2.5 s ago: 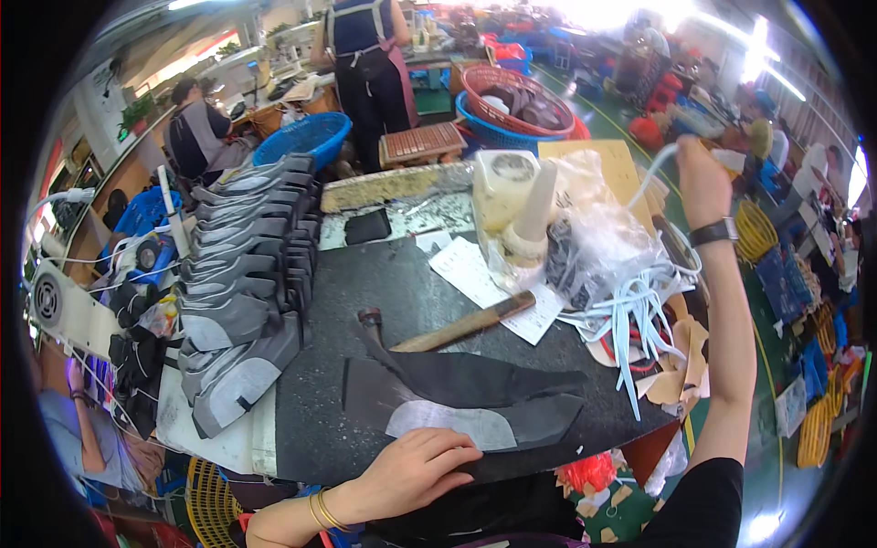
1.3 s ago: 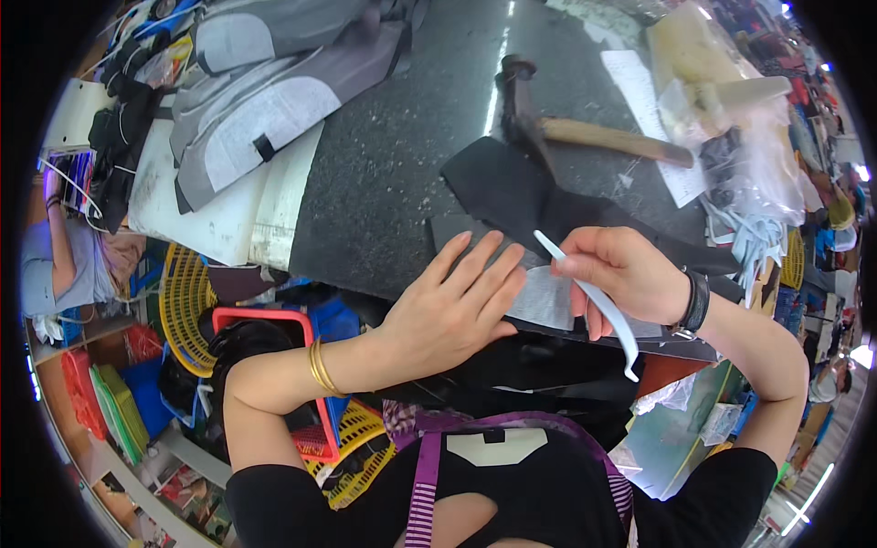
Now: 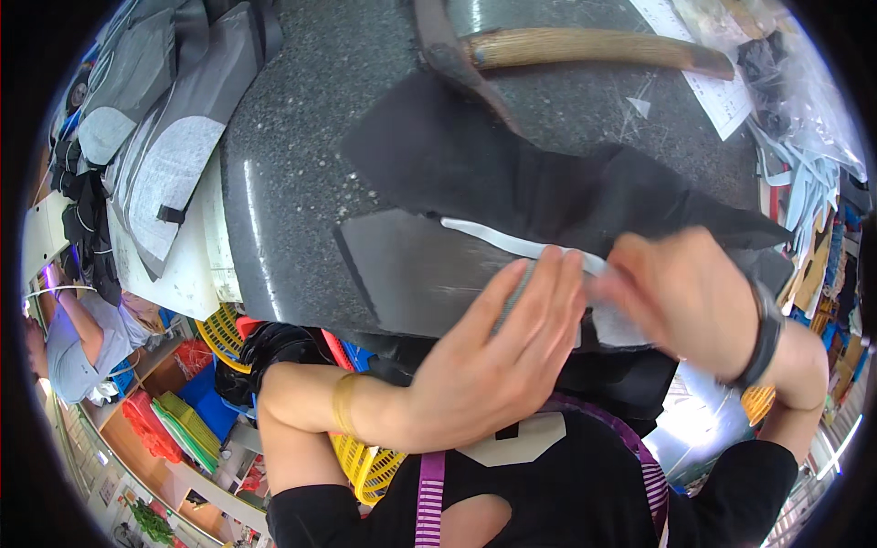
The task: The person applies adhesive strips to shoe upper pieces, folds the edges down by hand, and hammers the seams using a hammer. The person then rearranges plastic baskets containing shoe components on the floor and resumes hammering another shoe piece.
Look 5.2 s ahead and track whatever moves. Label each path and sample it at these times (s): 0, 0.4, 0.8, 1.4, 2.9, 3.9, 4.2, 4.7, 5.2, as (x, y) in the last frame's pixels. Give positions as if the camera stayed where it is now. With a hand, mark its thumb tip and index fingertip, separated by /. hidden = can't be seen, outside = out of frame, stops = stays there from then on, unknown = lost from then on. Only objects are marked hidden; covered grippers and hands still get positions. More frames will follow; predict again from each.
black and gray shoe upper: (528, 240) (529, 247) (522, 244) (534, 266) (530, 233) (553, 281) (539, 297) (540, 306) (606, 298)
light blue adhesive strip: (555, 253) (542, 261) (552, 265) (545, 274) (524, 245) hidden hidden hidden hidden
left hand: (548, 331)/(560, 282) (547, 348)/(576, 305) (592, 352)/(618, 316) (621, 350)/(654, 311) (502, 351)/(543, 302) (416, 235)/(422, 172) (405, 283)/(430, 250) (431, 359)/(455, 268) (576, 350)/(588, 302)
right hand: (612, 301)/(646, 295) (646, 294)/(666, 302) (686, 295)/(711, 298) (691, 273)/(714, 261) (668, 345)/(671, 327) (552, 333)/(546, 312) (550, 340)/(557, 340) (593, 353)/(584, 328) (643, 350)/(619, 324)

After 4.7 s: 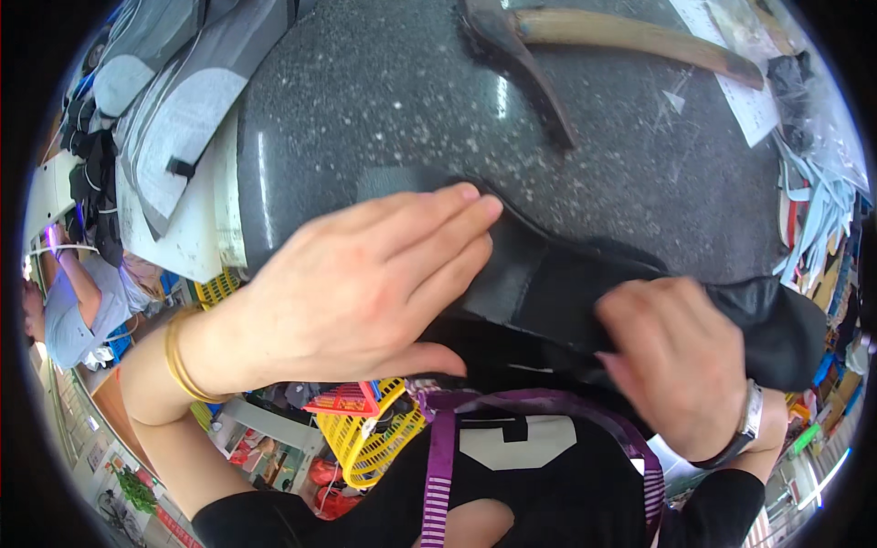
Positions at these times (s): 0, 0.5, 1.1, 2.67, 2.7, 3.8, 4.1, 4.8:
black and gray shoe upper: (562, 288) (627, 289) (569, 298) (497, 287) (499, 285) (516, 273) (563, 299) (513, 311)
wooden-handled hammer: (596, 32) (596, 32) (596, 32) (717, 325) (716, 325) (722, 255) (708, 296) (654, 360)
left hand: (441, 334)/(478, 238) (594, 338)/(610, 290) (538, 388)/(541, 377) (557, 228)/(574, 195) (572, 217)/(584, 189) (506, 246)/(560, 214) (495, 261)/(540, 238) (443, 263)/(467, 251)
right hand: (610, 344)/(604, 316) (656, 348)/(636, 318) (696, 351)/(692, 322) (698, 332)/(693, 268) (695, 335)/(690, 273) (694, 273)/(694, 226) (680, 273)/(678, 238) (609, 337)/(623, 301)

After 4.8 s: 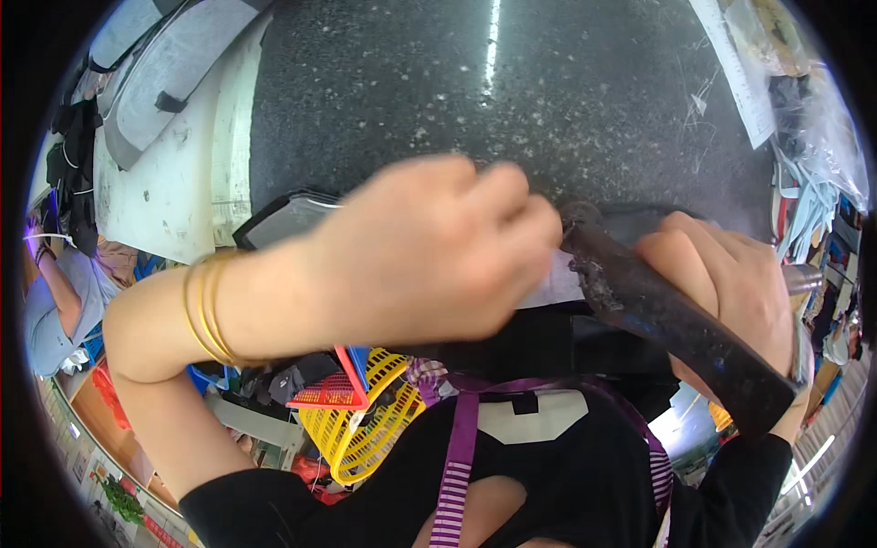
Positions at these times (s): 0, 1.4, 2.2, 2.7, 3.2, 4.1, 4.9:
black and gray shoe upper: (548, 281) (536, 257) (548, 246) (552, 236) (609, 220) (531, 331) (531, 331)
wooden-handled hammer: (678, 315) (687, 272) (664, 246) (629, 100) (677, 67) (641, 55) (641, 55)
left hand: (477, 237)/(502, 224) (479, 209)/(510, 188) (447, 209)/(464, 181) (438, 226)/(442, 194) (575, 258)/(611, 237) (651, 265)/(703, 228) (814, 182)/(807, 156)
right hand: (644, 296)/(655, 262) (656, 249)/(658, 227) (631, 237)/(614, 198) (590, 120)/(574, 106) (608, 110)/(598, 54) (821, 170)/(822, 163) unknown

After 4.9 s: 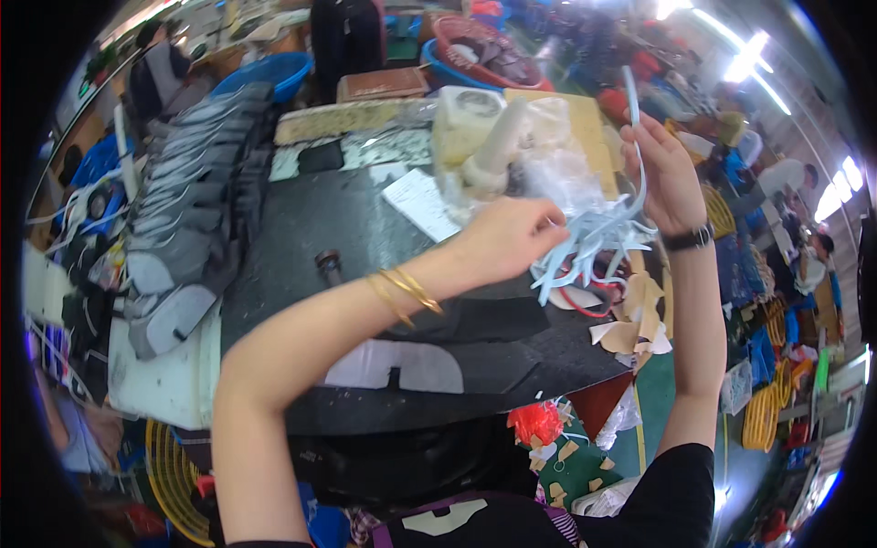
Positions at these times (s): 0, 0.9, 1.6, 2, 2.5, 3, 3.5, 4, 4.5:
black and gray shoe upper: (418, 349) (399, 340) (393, 370) (395, 372) (393, 374) (405, 382) (394, 380) (392, 383) (376, 393)
light blue adhesive strip: (639, 151) (412, 369) (399, 397) (378, 385) (384, 391) (386, 400) (398, 381) (398, 389) (397, 395)
left hand: (560, 246)/(556, 232) (335, 372)/(347, 346) (368, 438)/(360, 394) (360, 441)/(359, 401) (361, 437)/(358, 399) (357, 442)/(361, 397) (376, 446)/(373, 389) (387, 435)/(397, 409) (426, 447)/(435, 420)
right hand: (645, 130)/(630, 121) (382, 348)/(372, 336) (365, 385)/(376, 392) (360, 381)/(367, 391) (358, 377)/(370, 393) (408, 427)/(414, 405) (431, 385)/(456, 380) (474, 404)/(496, 397) (504, 402)/(524, 390)

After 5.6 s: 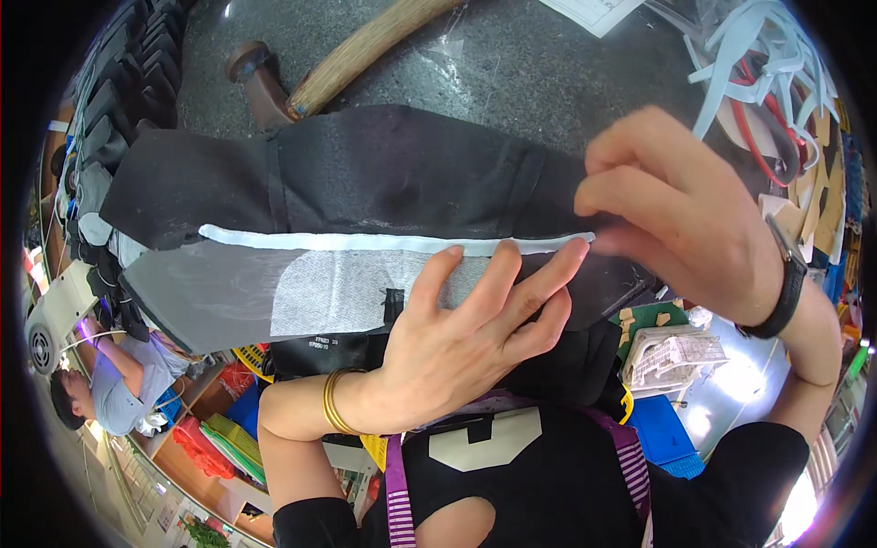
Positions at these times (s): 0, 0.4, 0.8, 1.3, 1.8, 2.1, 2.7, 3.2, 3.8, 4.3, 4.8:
black and gray shoe upper: (384, 233) (372, 240) (381, 234) (388, 236) (367, 224) (362, 245) (368, 278) (334, 300) (329, 321) (328, 309) (378, 297)
light blue adhesive strip: (397, 244) (379, 250) (388, 238) (388, 242) (354, 220) (314, 248) (306, 253) hidden hidden hidden hidden
left hand: (519, 332)/(544, 296) (515, 327)/(537, 296) (516, 325)/(559, 266) (528, 329)/(570, 265) (487, 347)/(505, 312) (378, 329)/(381, 306) (329, 360)/(336, 322) (266, 265)/(232, 248) (280, 321)/(279, 302) (244, 302)/(248, 298) (380, 413)/(388, 343)
right hand: (609, 224)/(600, 199) (677, 278)/(670, 248) (583, 197)/(583, 147) (575, 225)/(559, 166) (589, 292)/(588, 272) (560, 331)/(544, 296) (479, 331)/(438, 274) (394, 332)/(370, 304) (390, 352)/(388, 358) (374, 362)/(374, 351) (462, 379)/(409, 344)

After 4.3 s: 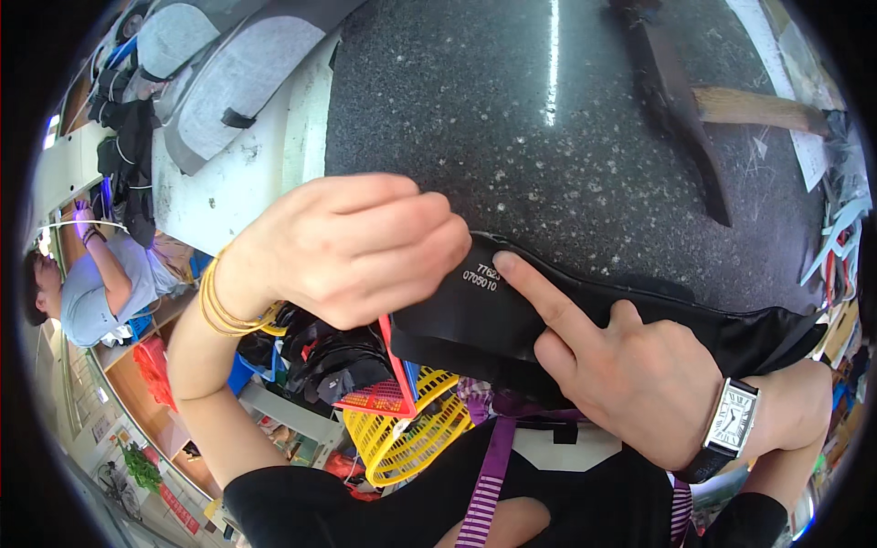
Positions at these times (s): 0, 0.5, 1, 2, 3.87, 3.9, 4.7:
black and gray shoe upper: (575, 301) (633, 306) (621, 285) (605, 212) (577, 200) (607, 254) hidden
red plastic basket of shoe parts: (343, 359) (343, 359) (343, 359) (343, 359) (343, 359) (343, 359) (348, 319)
left hand: (416, 247)/(438, 245) (574, 423)/(641, 355) (600, 362)/(610, 342) (668, 302)/(711, 278) (458, 362)/(462, 351) (443, 361)/(450, 351) (387, 384)/(388, 376)
right hand: (580, 367)/(587, 356) (661, 395)/(642, 358) (734, 351)/(718, 310) (687, 326)/(682, 289) (630, 276)/(635, 262) (655, 305)/(652, 293) outside

